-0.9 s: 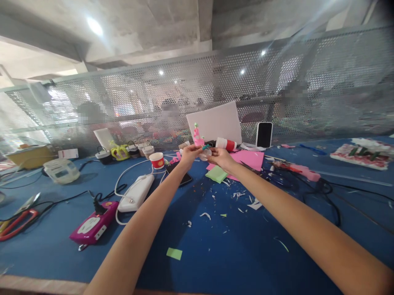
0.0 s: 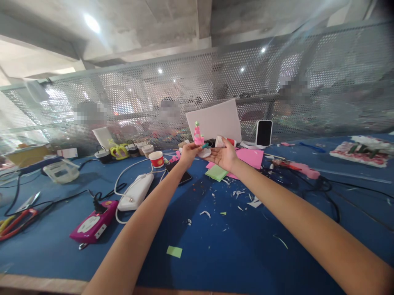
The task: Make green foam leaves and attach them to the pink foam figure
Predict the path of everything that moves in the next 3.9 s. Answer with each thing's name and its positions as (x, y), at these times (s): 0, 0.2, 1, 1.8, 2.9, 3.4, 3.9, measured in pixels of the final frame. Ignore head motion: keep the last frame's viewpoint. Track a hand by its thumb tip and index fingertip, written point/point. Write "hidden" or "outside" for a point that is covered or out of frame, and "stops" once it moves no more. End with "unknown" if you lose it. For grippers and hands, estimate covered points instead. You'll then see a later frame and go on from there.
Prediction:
right hand: (220, 138)/(207, 145) (221, 138)/(206, 146) (212, 148)/(207, 150) (209, 153)/(205, 149) (216, 147)/(207, 150) stops

